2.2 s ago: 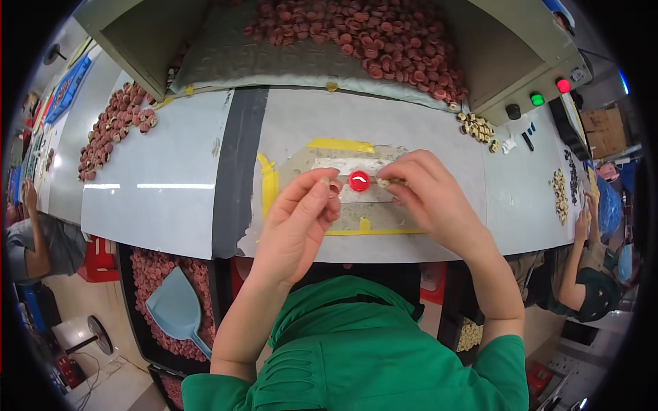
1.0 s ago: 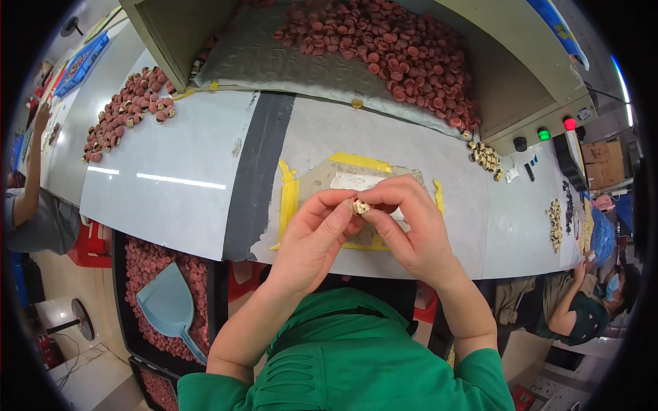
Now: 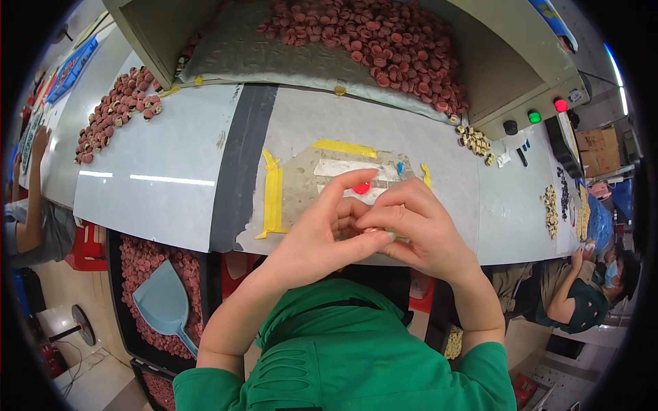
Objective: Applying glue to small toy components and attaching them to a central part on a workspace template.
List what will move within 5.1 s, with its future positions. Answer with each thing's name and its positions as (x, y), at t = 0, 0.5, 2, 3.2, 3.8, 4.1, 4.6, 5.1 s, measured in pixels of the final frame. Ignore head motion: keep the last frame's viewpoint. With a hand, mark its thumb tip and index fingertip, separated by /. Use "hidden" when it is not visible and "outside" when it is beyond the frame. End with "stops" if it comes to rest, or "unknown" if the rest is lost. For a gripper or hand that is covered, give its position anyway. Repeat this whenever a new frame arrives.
pink toy hair cap: (378, 217) (394, 225) hidden hidden hidden hidden hidden hidden
cream and black toy head: (372, 231) (386, 223) hidden hidden hidden hidden hidden hidden
pink toy hair cap: hidden hidden hidden hidden (315, 191) (320, 190) (325, 191) (328, 189)
cream and black toy head: hidden hidden hidden (443, 171) (443, 180) (450, 182) (392, 185) (355, 186)
left hand: (381, 228)/(372, 176) (382, 214)/(389, 193) (119, 133)/(111, 122) (359, 73)/(349, 61) (303, 192)/(317, 171) (303, 191)/(320, 171) (309, 192)/(326, 171) (314, 193)/(328, 170)
right hand: (374, 243)/(375, 220) (399, 232)/(390, 213) (496, 216)/(500, 200) (453, 174)/(448, 163) (449, 190)/(450, 177) (456, 192)/(458, 177) (406, 190)/(405, 176) (373, 194)/(366, 182)

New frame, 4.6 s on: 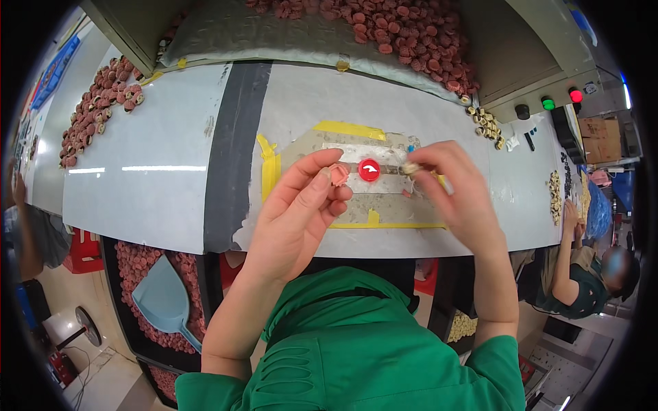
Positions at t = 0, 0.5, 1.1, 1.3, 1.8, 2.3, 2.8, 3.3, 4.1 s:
pink toy hair cap: (338, 175) (342, 173) (359, 174) (361, 179) (366, 186) (373, 195) (391, 206) (407, 215) (388, 222)
cream and black toy head: (410, 167) (370, 169) (363, 184) (365, 189) (369, 196) (375, 202) (384, 219) (399, 214) (386, 217)
left hand: (320, 177)/(338, 152) (327, 179)/(341, 152) (345, 190)/(353, 169) (350, 196)/(353, 174) (354, 204)/(357, 188) (360, 204)/(364, 176) (393, 220)/(381, 159) (394, 204)/(397, 176) (370, 207)/(370, 175)
right hand: (425, 173)/(424, 158) (389, 177)/(382, 164) (369, 196)/(371, 173) (365, 200)/(373, 180) (368, 209)/(379, 188) (368, 216)/(385, 188) (385, 230)/(384, 204) (418, 223)/(409, 204) (406, 239)/(404, 220)

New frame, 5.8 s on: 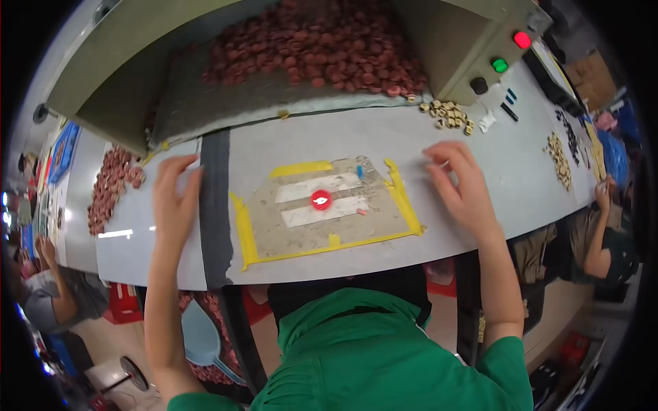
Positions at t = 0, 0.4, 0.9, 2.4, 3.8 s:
pink toy hair cap: hidden hidden (269, 87) (272, 222) hidden
cream and black toy head: hidden hidden (423, 163) (303, 206) (307, 248)
left hand: (184, 178)/(180, 165) (290, 105)/(283, 89) (277, 95)/(274, 79) (257, 228)/(267, 206) (313, 247)/(306, 200)
right hand: (431, 173)/(428, 162) (425, 133)/(422, 123) (429, 174)/(425, 159) (323, 210)/(309, 201) (313, 256)/(303, 241)

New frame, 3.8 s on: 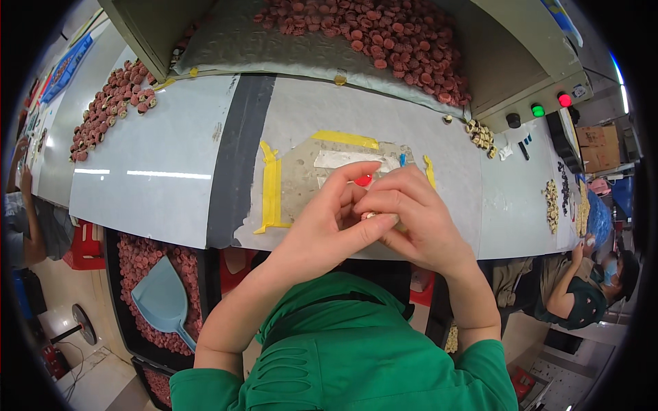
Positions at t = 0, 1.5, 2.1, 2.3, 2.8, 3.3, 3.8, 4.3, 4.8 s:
pink toy hair cap: hidden hidden hidden (315, 64) (334, 174) (330, 183) (340, 182) (357, 204) (382, 215)
cream and black toy head: (447, 119) hidden (434, 165) (441, 162) (361, 179) (365, 178) (357, 194) (375, 208) (372, 215)
left hand: (385, 216)/(375, 168) (139, 93)/(135, 81) (366, 69)/(371, 58) (320, 69)/(324, 59) (327, 178)/(339, 156) (311, 183)/(331, 164) (329, 198)/(336, 179) (341, 202)/(335, 163) (370, 203)/(376, 179)
right hand: (373, 225)/(371, 207) (456, 154)/(456, 142) (455, 174)/(455, 167) (456, 168)/(456, 161) (374, 184)/(370, 172) (371, 185)/(366, 172) (351, 202)/(351, 182) (349, 224)/(354, 198) (386, 227)/(383, 199)

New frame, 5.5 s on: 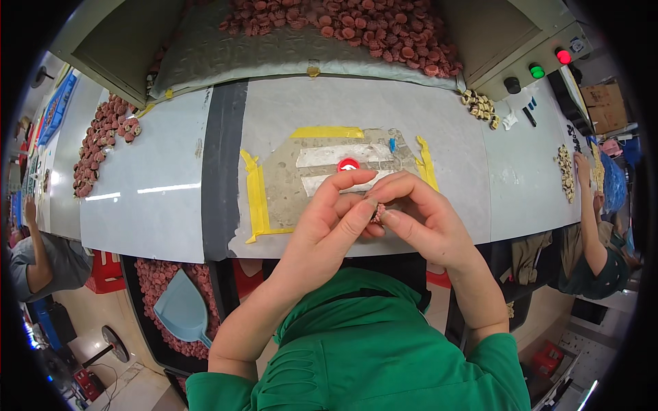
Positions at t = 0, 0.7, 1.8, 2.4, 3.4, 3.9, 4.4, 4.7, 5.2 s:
pink toy hair cap: hidden hidden hidden (271, 159) (320, 170) (335, 176) (357, 188) (359, 187) hidden
cream and black toy head: hidden hidden (454, 153) (442, 156) (357, 163) (340, 183) (363, 194) (367, 191) (361, 198)
left hand: (368, 206)/(373, 177) (169, 159)/(167, 143) (320, 34)/(313, 29) (260, 160)/(270, 131) (305, 177)/(318, 152) (324, 191)/(330, 167) (350, 203)/(354, 181) (353, 198)/(358, 174) (346, 197)/(353, 180)
right hand: (392, 215)/(381, 203) (472, 159)/(468, 139) (453, 162)/(461, 155) (454, 167)/(454, 156) (371, 172)/(367, 159) (348, 194)/(346, 174) (371, 201)/(371, 184) (376, 202)/(376, 179) (362, 214)/(365, 181)

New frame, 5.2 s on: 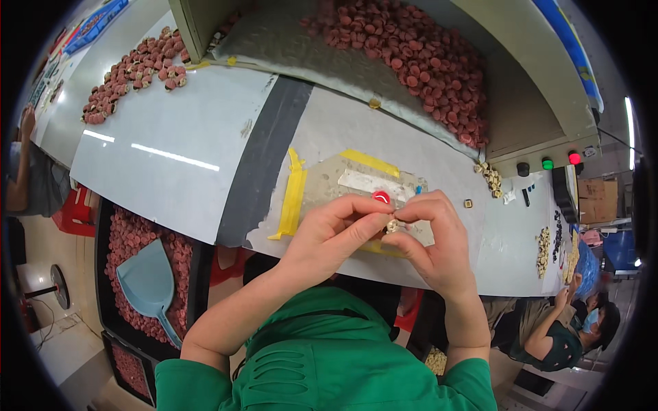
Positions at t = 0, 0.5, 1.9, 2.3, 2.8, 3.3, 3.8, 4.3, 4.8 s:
cream and black toy head: (468, 203) (468, 203) (468, 203) (464, 205) (460, 207) (453, 209) (451, 212) (445, 204) (384, 204)
pink toy hair cap: hidden hidden hidden hidden hidden (314, 51) (328, 66) stops
left hand: (381, 222)/(386, 209) (404, 247)/(398, 199) (174, 99)/(173, 87) (235, 62)/(238, 44) (334, 50)/(317, 44) (334, 57)/(323, 47) (357, 206)/(367, 184) (352, 199)/(367, 179) (353, 199)/(369, 179)
right hand: (388, 240)/(403, 214) (391, 268)/(397, 243) (477, 216)/(481, 196) (468, 212)/(471, 205) (463, 217)/(465, 206) (459, 218)/(458, 209) (460, 220)/(462, 210) (451, 211)/(453, 203) (397, 213)/(398, 202)

